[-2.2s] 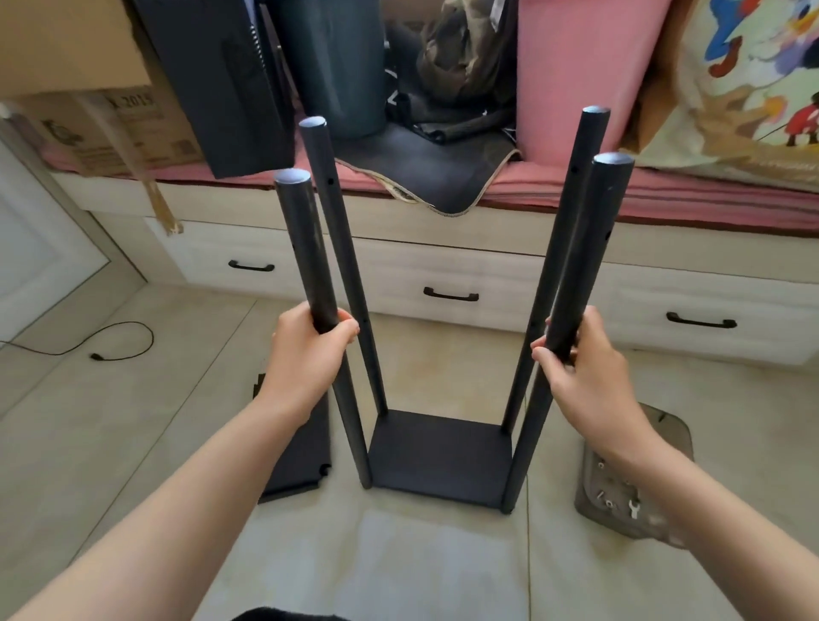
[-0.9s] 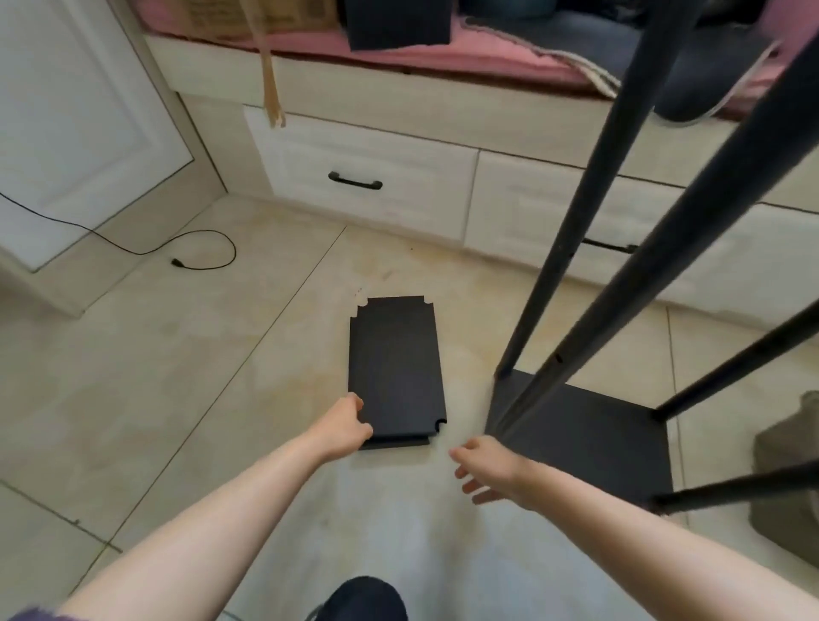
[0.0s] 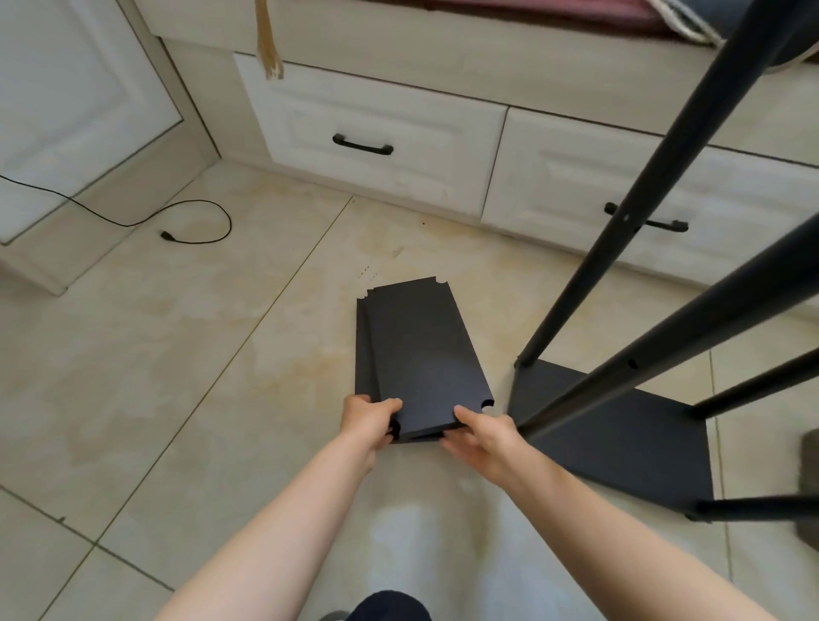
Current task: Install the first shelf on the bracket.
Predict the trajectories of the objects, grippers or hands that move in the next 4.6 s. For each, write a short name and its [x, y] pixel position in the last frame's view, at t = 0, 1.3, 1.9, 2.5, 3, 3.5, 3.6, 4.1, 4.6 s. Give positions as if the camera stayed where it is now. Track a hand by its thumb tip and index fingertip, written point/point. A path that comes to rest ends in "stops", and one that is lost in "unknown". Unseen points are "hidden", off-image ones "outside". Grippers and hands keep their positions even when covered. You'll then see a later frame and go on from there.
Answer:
black notched shelf panel: [425, 355] outside hidden outside outside outside outside outside outside
left hand: [399, 404]/[376, 403] [280, 116]/outside unknown

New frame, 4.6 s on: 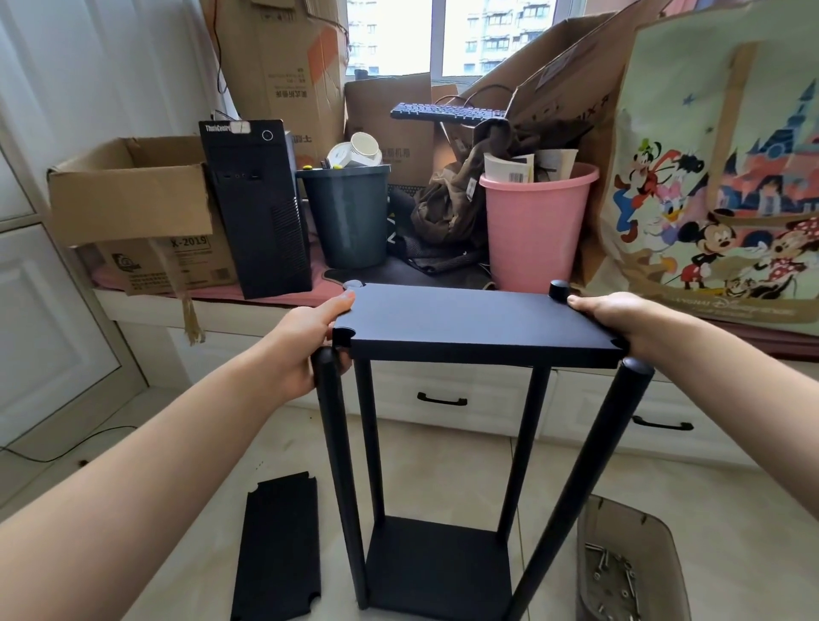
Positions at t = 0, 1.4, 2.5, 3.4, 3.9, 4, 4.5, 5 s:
black notched shelf panel: [471, 324] [463, 348] [458, 352] [456, 385] [452, 413] [450, 419] [449, 437] [446, 452]
left hand: [358, 295]/[361, 318] [351, 330]/[360, 341] [349, 330]/[358, 338] [352, 364]/[355, 375] [353, 391]/[358, 402] [354, 397]/[359, 407] [355, 417]/[360, 427] [356, 431]/[363, 442]
right hand: [563, 298]/[565, 319] [598, 331]/[580, 340] [578, 351]/[569, 354] [571, 383]/[564, 392] [558, 417]/[557, 425] [556, 420]/[555, 429] [549, 441]/[546, 446] [541, 454]/[541, 468]

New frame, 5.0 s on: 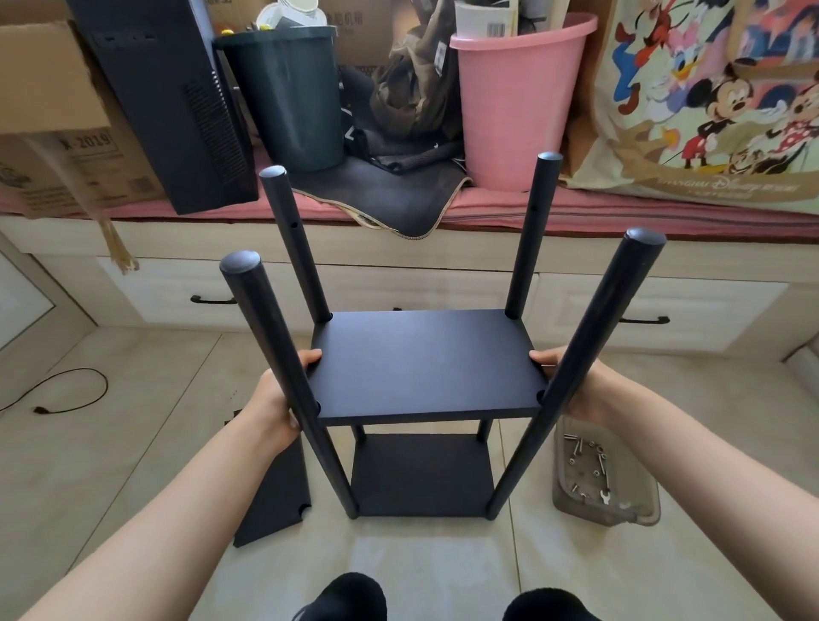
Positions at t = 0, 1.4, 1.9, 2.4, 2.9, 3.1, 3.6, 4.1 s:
black four-post rack frame: [422, 472] [422, 472] [420, 473] [443, 505] [440, 504] [436, 506] [441, 506] [435, 498]
black notched shelf panel: [424, 364] [419, 381] [416, 367] [417, 369] [429, 375] stops
left hand: [321, 351]/[330, 362] [308, 370]/[322, 374] [359, 422]/[356, 391] [484, 473]/[480, 419] [426, 474]/[430, 420] [415, 461]/[403, 402] [420, 431]/[402, 398] [416, 432]/[386, 388]
right hand: [526, 357]/[526, 371] [515, 387]/[517, 392] [522, 411]/[497, 404] [499, 415]/[486, 421] [462, 436]/[453, 428] [445, 436]/[441, 430] [453, 446]/[448, 453] [506, 429]/[480, 391]

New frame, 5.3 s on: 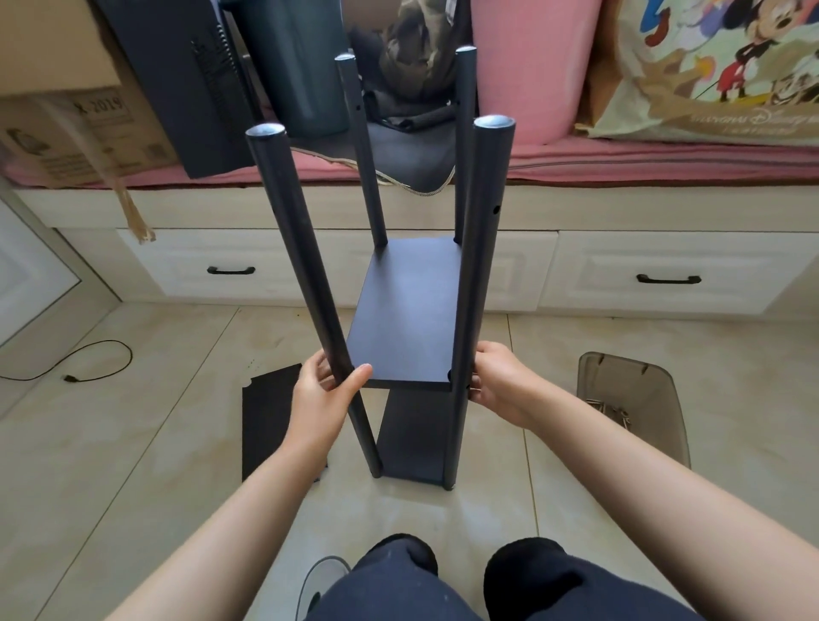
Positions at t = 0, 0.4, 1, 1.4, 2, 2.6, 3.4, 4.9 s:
black four-post rack frame: [416, 433] [426, 443] [430, 449] [423, 446] [425, 434] [448, 429] stops
black notched shelf panel: [412, 310] [412, 308] [409, 314] [408, 316] [406, 314] [406, 321] [435, 317] [418, 320]
translucent plastic hardware box: [632, 407] [632, 407] [632, 407] [632, 407] [632, 407] [632, 407] [635, 415] [553, 480]
left hand: [365, 363]/[339, 353] [441, 401]/[431, 362] [465, 402]/[458, 349] [441, 416]/[447, 361] [437, 418]/[445, 366] [394, 379]/[399, 385] [412, 372]/[424, 372] [422, 377]/[425, 368]
right hand: [457, 351]/[446, 359] [457, 353]/[446, 362] [443, 368]/[429, 373] [434, 379]/[421, 379] [451, 318]/[442, 316] [452, 318]/[443, 323] [587, 446]/[590, 438] [493, 265]/[483, 265]

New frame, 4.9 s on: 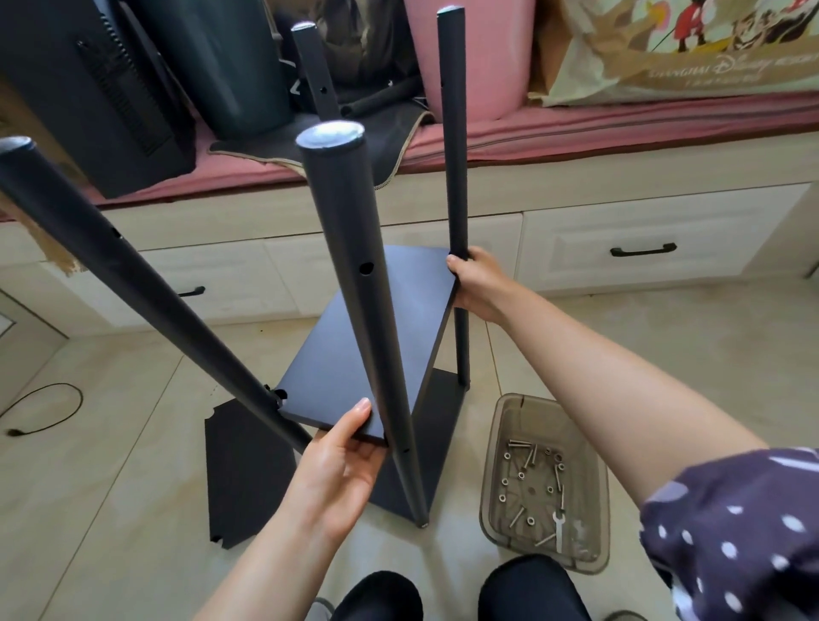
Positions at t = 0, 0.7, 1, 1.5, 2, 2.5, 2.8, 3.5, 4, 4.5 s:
black notched shelf panel: [369, 335] [382, 334] [396, 331] [399, 331] [389, 336] [376, 338] stops
silver bolt: hidden hidden hidden hidden [512, 452] [456, 443] [452, 448] [453, 445] [445, 440] [443, 441]
left hand: [373, 407]/[379, 393] [395, 391]/[402, 379] [395, 395]/[408, 390] [401, 393]/[417, 390] [413, 412]/[416, 398] stops
right hand: [449, 262]/[438, 263] [526, 450]/[520, 457] [518, 489]/[516, 485] [529, 498]/[523, 502] [519, 465]/[520, 466] [461, 457]/[475, 465] [457, 463]/[469, 469] [458, 458]/[470, 466] [444, 448]/[457, 458] [442, 455]/[447, 446]

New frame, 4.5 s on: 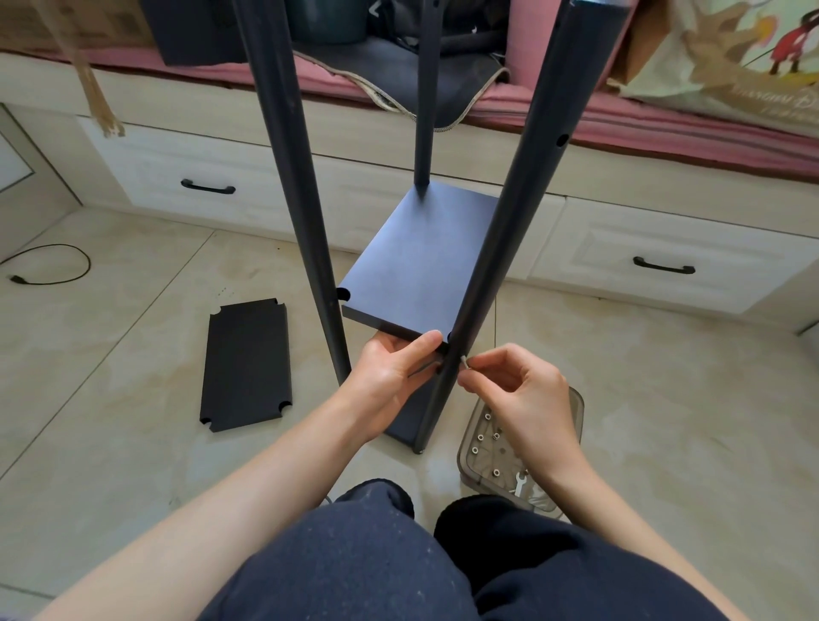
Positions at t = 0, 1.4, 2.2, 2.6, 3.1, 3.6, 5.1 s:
left hand: [436, 335]/[439, 331] [437, 339]/[435, 334] [417, 360]/[407, 349] [470, 357]/[456, 286] [463, 352]/[462, 302] [461, 352]/[459, 317] [459, 357]/[459, 320]
right hand: [459, 375]/[468, 366] [461, 361]/[467, 364] [456, 364]/[446, 304] [459, 356]/[442, 302] [477, 325]/[493, 284] [518, 448]/[511, 449] [471, 331]/[454, 339]

